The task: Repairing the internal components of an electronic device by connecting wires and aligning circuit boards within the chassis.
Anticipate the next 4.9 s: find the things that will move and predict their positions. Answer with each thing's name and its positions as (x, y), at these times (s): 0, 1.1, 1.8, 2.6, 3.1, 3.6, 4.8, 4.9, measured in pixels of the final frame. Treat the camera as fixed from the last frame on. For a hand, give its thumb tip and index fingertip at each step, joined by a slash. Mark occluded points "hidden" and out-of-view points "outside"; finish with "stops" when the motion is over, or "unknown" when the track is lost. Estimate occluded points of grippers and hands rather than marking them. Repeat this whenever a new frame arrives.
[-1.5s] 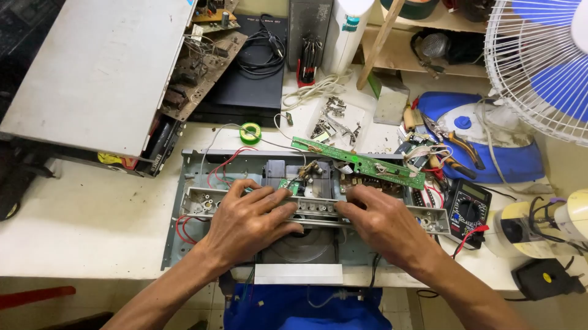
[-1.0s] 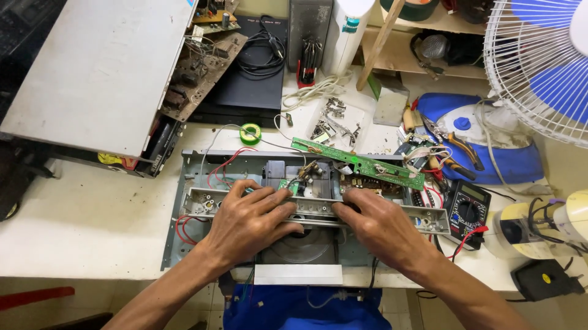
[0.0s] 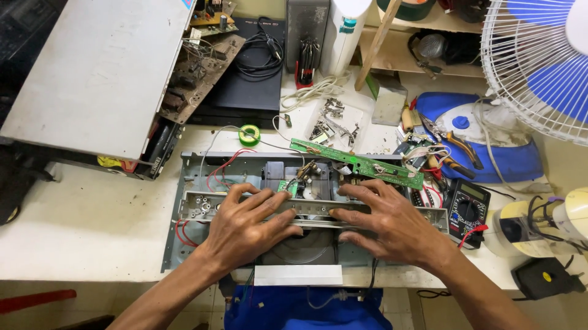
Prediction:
clear plastic button strip: (315, 210) (315, 209) (314, 208) (316, 207) (316, 207) (316, 205) (332, 190) (332, 187)
right hand: (341, 235)/(333, 216) (344, 233)/(331, 212) (341, 213)/(333, 212) (344, 207)/(336, 208) (341, 206)/(334, 208) (338, 204)/(334, 206) (345, 212)/(343, 191) (346, 211)/(338, 178)

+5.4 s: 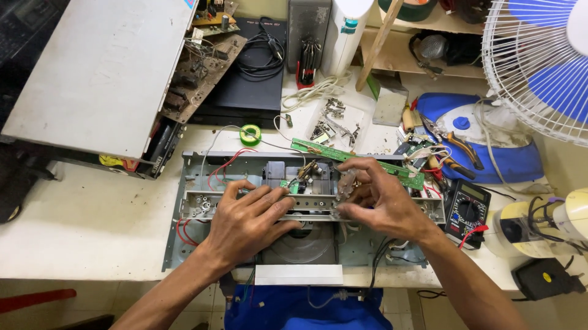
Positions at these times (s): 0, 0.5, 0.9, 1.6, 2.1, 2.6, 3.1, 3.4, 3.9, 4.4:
clear plastic button strip: (346, 184) (341, 195) (343, 193) (332, 201) (354, 191) hidden hidden hidden (312, 203) (326, 187)
right hand: (344, 208)/(340, 165) (346, 200)/(341, 178) (347, 201)/(342, 184) (350, 190)/(343, 187) (345, 203)/(360, 174) (322, 210)/(309, 187) (310, 210)/(305, 195) (314, 209)/(308, 194) (326, 204)/(314, 191) (338, 198)/(331, 188)

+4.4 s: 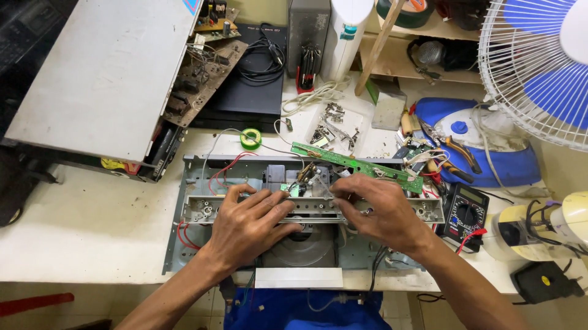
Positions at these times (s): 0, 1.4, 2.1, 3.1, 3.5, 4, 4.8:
clear plastic button strip: (325, 190) (316, 203) (311, 212) (309, 213) (307, 214) (316, 207) (316, 206)
right hand: (337, 201)/(330, 191) (328, 194)/(324, 190) (322, 210)/(323, 209) (323, 211)/(325, 211) (321, 211)/(322, 211) (349, 213)/(342, 202) (348, 234)/(337, 207)

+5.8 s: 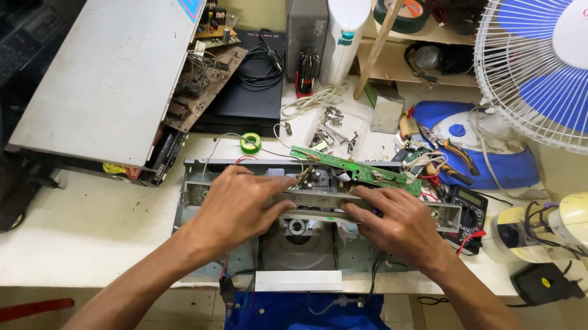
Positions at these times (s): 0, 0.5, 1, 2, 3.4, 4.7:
long silver front panel: (322, 206) (320, 215) (321, 218) (340, 211) (353, 218) (357, 220)
small brown circuit board with jacks: (309, 176) (309, 176) (309, 176) (309, 176) (309, 176) (300, 164)
left hand: (296, 211)/(298, 178) (301, 219)/(291, 200) (305, 222)/(300, 192) (211, 205)/(213, 194) (237, 228)/(231, 201) (248, 241)/(240, 210)
right hand: (355, 221)/(346, 206) (354, 226)/(342, 213) (359, 227)/(350, 219) (373, 225)/(370, 215) (356, 206)/(345, 182) (302, 162)/(297, 152)

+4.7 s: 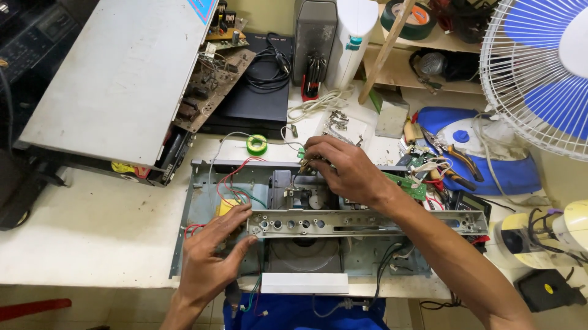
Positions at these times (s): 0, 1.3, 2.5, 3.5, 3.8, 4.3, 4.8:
long silver front panel: (366, 223) (371, 222) (378, 221) (380, 222) (377, 221) (373, 221) (353, 225)
small brown circuit board with jacks: (309, 166) (319, 173) (319, 191) (325, 187) stops
left hand: (257, 242)/(249, 211) (260, 241)/(255, 206) (268, 241)/(260, 198) (298, 235)/(289, 187) (358, 244)/(360, 203) (357, 237)/(366, 208) (329, 242)/(342, 213)
right hand: (310, 165)/(305, 154) (329, 177)/(327, 174) (325, 197)/(324, 187) (458, 172)/(457, 167) (468, 177)/(475, 162) (458, 173)/(465, 158) (441, 175)/(448, 156)

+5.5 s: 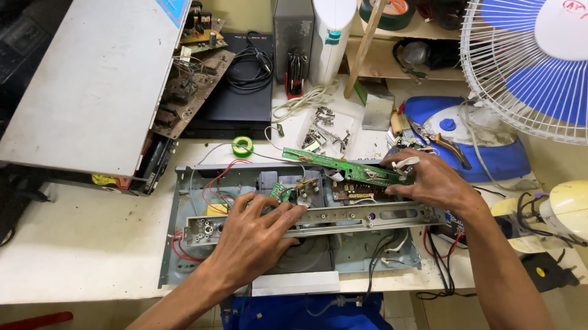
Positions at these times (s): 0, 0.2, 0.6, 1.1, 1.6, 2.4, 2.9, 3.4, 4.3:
long silver front panel: (317, 221) (311, 223) (293, 221) (289, 217) stops
long green circuit board: (348, 169) (349, 169) (350, 160) (348, 173) (346, 194) (371, 163) (356, 177) (335, 202) (330, 209)
left hand: (296, 243)/(302, 208) (293, 243)/(299, 209) (279, 242)/(284, 206) (272, 239)/(277, 200) (268, 235)/(271, 201) (268, 238)/(264, 201) (269, 236)/(265, 203) (270, 235)/(256, 204) (270, 232)/(260, 199)
right hand: (387, 195)/(383, 169) (385, 194)/(382, 167) (388, 184)/(384, 160) (393, 193)/(391, 165) (395, 210)/(390, 181) (419, 190)/(418, 157) (405, 198)/(399, 168) (382, 221)/(372, 191) (384, 227)/(373, 195)

